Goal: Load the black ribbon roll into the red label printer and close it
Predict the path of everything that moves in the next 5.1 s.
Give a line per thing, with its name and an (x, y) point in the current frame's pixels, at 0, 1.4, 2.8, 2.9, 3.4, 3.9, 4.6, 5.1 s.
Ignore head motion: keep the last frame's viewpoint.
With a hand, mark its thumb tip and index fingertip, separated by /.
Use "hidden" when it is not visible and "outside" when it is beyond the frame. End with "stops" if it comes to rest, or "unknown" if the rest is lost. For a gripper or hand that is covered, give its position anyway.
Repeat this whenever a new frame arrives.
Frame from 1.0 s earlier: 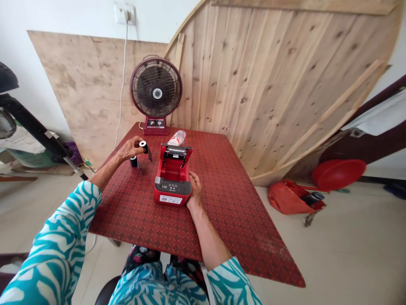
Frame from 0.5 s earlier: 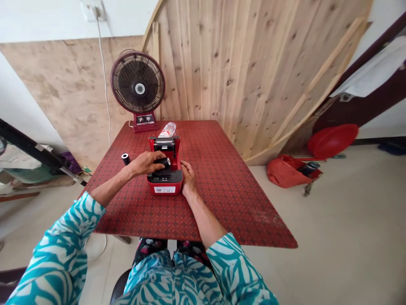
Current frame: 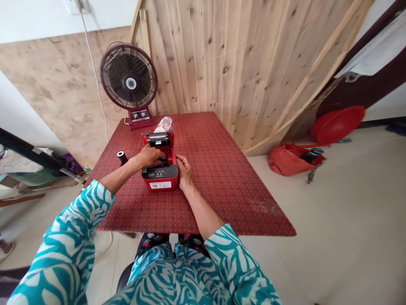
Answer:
black ribbon roll: (161, 160) hidden (159, 162) (161, 164) (157, 167) stops
left hand: (161, 164)/(165, 161) (161, 167)/(166, 169) (158, 158)/(163, 157) (159, 160)/(164, 160) (151, 180)/(164, 175) (151, 184)/(163, 179) (156, 191)/(160, 182) (155, 188)/(161, 184)
right hand: (176, 159)/(174, 156) (177, 160)/(175, 157) (176, 159)/(175, 157) (176, 159)/(175, 156) (176, 160)/(176, 157) (174, 167)/(172, 158) (168, 182)/(164, 181) (168, 185)/(163, 183)

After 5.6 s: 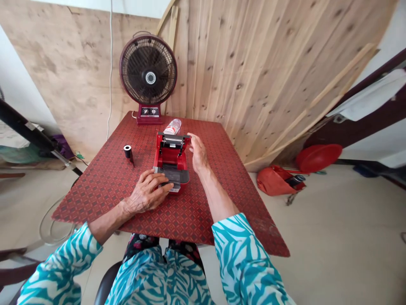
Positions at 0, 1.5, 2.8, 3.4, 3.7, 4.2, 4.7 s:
black ribbon roll: (169, 169) hidden (172, 163) (172, 163) (172, 159) (171, 160) (172, 155)
left hand: (164, 191)/(174, 186) (158, 164)/(158, 150) (154, 171)/(158, 152) (159, 162)/(160, 154) (168, 164)/(172, 161) (166, 161)/(170, 158) (166, 160)/(169, 152)
right hand: (193, 137)/(187, 135) (185, 166)/(187, 154) (187, 166)/(185, 163) (187, 166)/(183, 162) stops

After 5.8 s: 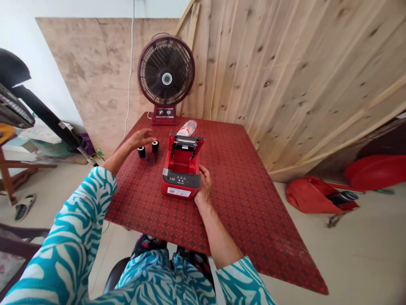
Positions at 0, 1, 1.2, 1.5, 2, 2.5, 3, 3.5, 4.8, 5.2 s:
black ribbon roll: (141, 152) (173, 158) (180, 161) (179, 163) (182, 166) (183, 167) (181, 168) (180, 169) hidden hidden
left hand: (152, 141)/(150, 134) (173, 162)/(175, 151) (181, 164)/(185, 158) (179, 168)/(182, 169) (179, 173)/(180, 171) (181, 174)/(183, 174) (181, 184)/(183, 186) (178, 191)/(184, 189) (170, 164)/(169, 152) (165, 166)/(169, 154)
right hand: (198, 172)/(196, 167) (198, 171)/(195, 165) (198, 171)/(195, 164) (198, 170)/(194, 164) (198, 170)/(195, 164) (197, 170)/(195, 165) (200, 168)/(198, 162) (208, 145)/(198, 146) (197, 165)/(199, 157) (202, 169)/(199, 164)

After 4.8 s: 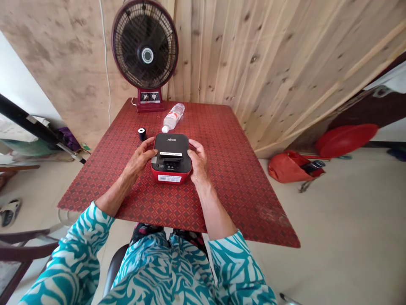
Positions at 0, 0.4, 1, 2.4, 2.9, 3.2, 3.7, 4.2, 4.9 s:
black ribbon roll: (142, 135) (142, 135) (142, 135) (142, 135) (142, 135) (142, 135) (142, 135) (142, 133) (173, 149)
black ribbon roll: hidden hidden hidden (172, 151) (174, 149) (162, 136) (132, 143) stops
left hand: (159, 150)/(157, 137) (153, 153)/(157, 139) (153, 158)/(157, 139) (171, 154)/(174, 154) (170, 151)/(177, 145) (157, 141)/(160, 130) (135, 142)/(134, 135) (143, 136)/(142, 133) (174, 154)/(177, 147)
right hand: (187, 148)/(188, 140) (192, 152)/(188, 147) (189, 152)/(187, 148) stops

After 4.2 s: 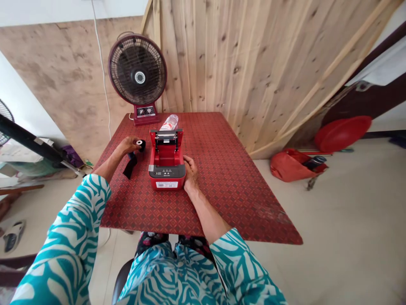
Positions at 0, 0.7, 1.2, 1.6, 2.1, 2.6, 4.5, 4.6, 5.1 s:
black ribbon roll: (140, 146) (168, 158) (168, 160) (170, 164) (169, 163) (165, 164) hidden hidden hidden
left hand: (141, 148)/(140, 146) (170, 162)/(172, 156) (169, 163)/(171, 163) (165, 169)/(169, 167) (167, 173)/(171, 173) (164, 181)/(169, 181) (152, 164)/(155, 151) (151, 167)/(154, 152) (150, 168)/(154, 151)
right hand: (183, 161)/(182, 157) (183, 161)/(181, 157) (183, 160)/(181, 156) (184, 161)/(182, 156) (184, 161)/(182, 157) (187, 140)/(186, 137) unknown

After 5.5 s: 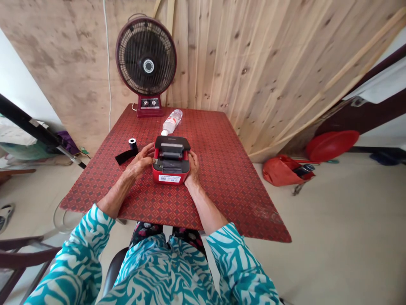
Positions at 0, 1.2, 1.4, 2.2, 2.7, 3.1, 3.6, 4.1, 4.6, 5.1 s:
black ribbon roll: hidden (174, 154) (175, 153) (176, 148) (147, 129) (150, 136) stops
black ribbon roll: (133, 146) (133, 146) (133, 146) (133, 146) (133, 146) (133, 146) (134, 146) (140, 138) (179, 149) (179, 153)
left hand: (154, 162)/(158, 143) (168, 153)/(170, 152) (172, 156)/(174, 152) (170, 152)/(174, 146) (145, 131)/(145, 126) (147, 138)/(147, 131) (131, 148)/(130, 140) (138, 141)/(138, 131) (172, 153)/(176, 149) (174, 151)/(175, 151)

